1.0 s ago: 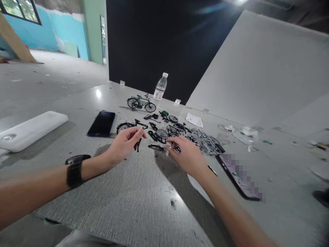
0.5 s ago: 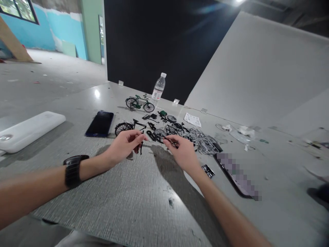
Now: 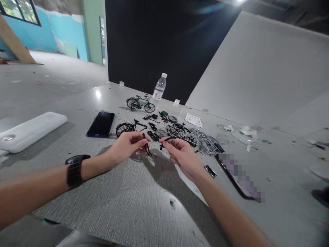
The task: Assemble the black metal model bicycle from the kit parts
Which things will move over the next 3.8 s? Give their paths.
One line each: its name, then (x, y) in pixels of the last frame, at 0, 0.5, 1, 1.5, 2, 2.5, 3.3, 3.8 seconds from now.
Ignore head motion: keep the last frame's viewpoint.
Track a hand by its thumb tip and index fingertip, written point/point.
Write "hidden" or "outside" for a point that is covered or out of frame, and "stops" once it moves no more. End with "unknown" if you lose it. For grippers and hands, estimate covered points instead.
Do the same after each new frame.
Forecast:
black model bicycle front fork: (147, 146) (150, 149) (152, 150) (148, 143) (148, 139) (148, 140) (152, 147) (152, 146)
curved black model mudguard: (166, 140) (160, 151) (159, 151) (155, 151) (157, 145) (156, 146) (156, 153) (156, 152)
small black-handled screwdriver: hidden (172, 152) (171, 155) (169, 147) (170, 146) (165, 148) (161, 151) (164, 153)
left hand: (149, 140)/(150, 143) (151, 141)/(152, 142) (152, 142)/(153, 143) (150, 135)/(150, 137) (147, 132)/(145, 132) (149, 133)/(146, 134) (151, 144)/(151, 143) (154, 153)/(153, 140)
right hand: (163, 139)/(160, 143) (156, 151)/(155, 152) (160, 150)/(155, 149) (156, 145)/(158, 150) (157, 146)/(160, 146) (152, 150)/(153, 152) (148, 149)/(152, 158) (151, 147)/(150, 150)

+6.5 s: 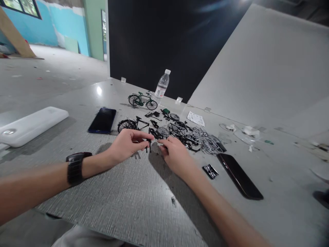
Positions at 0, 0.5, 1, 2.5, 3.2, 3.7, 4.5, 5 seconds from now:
left hand: (150, 144)/(154, 139) (150, 144)/(155, 139) (150, 145)/(154, 141) (148, 143)/(155, 130) (147, 143)/(155, 132) (147, 143)/(156, 132) (148, 146)/(157, 137) (148, 141)/(152, 133)
right hand: (162, 146)/(157, 143) (163, 146)/(155, 143) (162, 146)/(155, 143) (158, 148)/(155, 146) (159, 144)/(154, 150) (157, 145)/(154, 150) stops

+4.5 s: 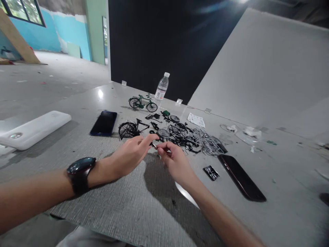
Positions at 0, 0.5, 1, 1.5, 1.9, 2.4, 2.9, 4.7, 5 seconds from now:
black model bicycle front fork: (151, 143) (151, 141) (151, 145) (155, 138) (155, 139) (152, 136) (149, 141) (175, 139) (168, 139)
curved black model mudguard: hidden hidden (155, 148) (158, 142) (158, 143) (157, 141) (151, 137) (172, 143) (164, 139)
small black-handled screwdriver: (158, 149) (160, 149) (168, 152) (174, 149) (173, 150) (171, 146) (157, 157) stops
left hand: (149, 148)/(157, 138) (148, 143)/(152, 135) (153, 145)/(154, 134) (155, 144)/(154, 140) (154, 145)/(152, 143) (154, 142)/(151, 144) (152, 138)/(152, 144) unknown
right hand: (158, 147)/(156, 151) (157, 145)/(156, 150) (158, 148)/(156, 154) (159, 146)/(159, 151) (158, 146)/(160, 152) (165, 141)/(162, 144) (152, 157)/(148, 157) (176, 134)/(172, 138) (165, 141)/(166, 135)

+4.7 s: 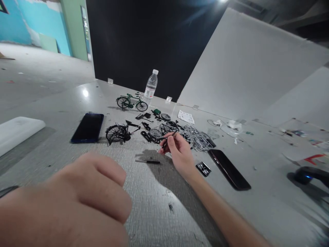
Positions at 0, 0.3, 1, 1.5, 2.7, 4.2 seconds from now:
black model bicycle front fork: (168, 139) (160, 140) (146, 154) (142, 151) (141, 152) (142, 145)
curved black model mudguard: (165, 144) (156, 140) hidden hidden hidden hidden
right hand: (169, 135)/(165, 139) (158, 142)/(158, 136) (149, 154)/(153, 150) (178, 138)/(178, 132) (172, 123)/(176, 118) (174, 116)/(177, 116)

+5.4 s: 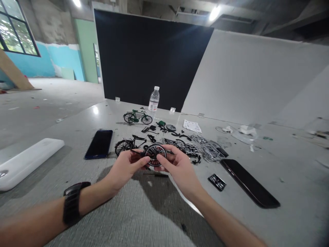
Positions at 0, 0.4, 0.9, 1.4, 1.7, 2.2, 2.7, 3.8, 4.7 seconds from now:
black model bicycle front fork: (145, 155) (144, 156) (145, 157) (143, 158) (141, 158) (141, 158) (141, 158) (136, 151) (133, 147)
spoked model bicycle wheel: (156, 155) (154, 157) (154, 157) (153, 159) (153, 158) (152, 159) (152, 159) (147, 152) (144, 148)
left hand: (151, 157)/(149, 157) (151, 157)/(150, 157) (153, 157)/(149, 158) (152, 156)/(151, 162) (151, 157)/(150, 163) (150, 157)/(149, 162) (151, 157)/(149, 163) (148, 150)/(136, 161) (144, 146)/(132, 158)
right hand: (157, 154)/(157, 149) (155, 155)/(155, 151) (156, 156)/(155, 151) (154, 158)/(154, 154) (154, 158)/(155, 154) (154, 158)/(156, 155) (154, 157)/(154, 154) (181, 176)/(184, 174) (171, 156)/(172, 153)

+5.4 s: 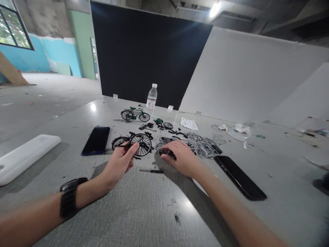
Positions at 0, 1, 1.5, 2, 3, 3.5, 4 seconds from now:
black model bicycle front fork: (131, 143) (130, 144) (130, 144) (130, 143) (130, 144) (130, 144) (143, 168)
curved black model mudguard: (137, 158) (137, 157) (137, 157) (137, 157) (137, 157) (137, 158) (145, 185)
spoked model bicycle wheel: (141, 145) (141, 145) (141, 144) (141, 144) (140, 144) (141, 144) (156, 175)
left hand: (140, 142)/(130, 154) (140, 142)/(131, 153) (140, 142)/(130, 153) (139, 141)/(131, 153) (140, 142)/(130, 153) (141, 143)/(130, 154) (156, 172)/(156, 180)
right hand: (161, 155)/(160, 151) (155, 142)/(158, 141) unknown

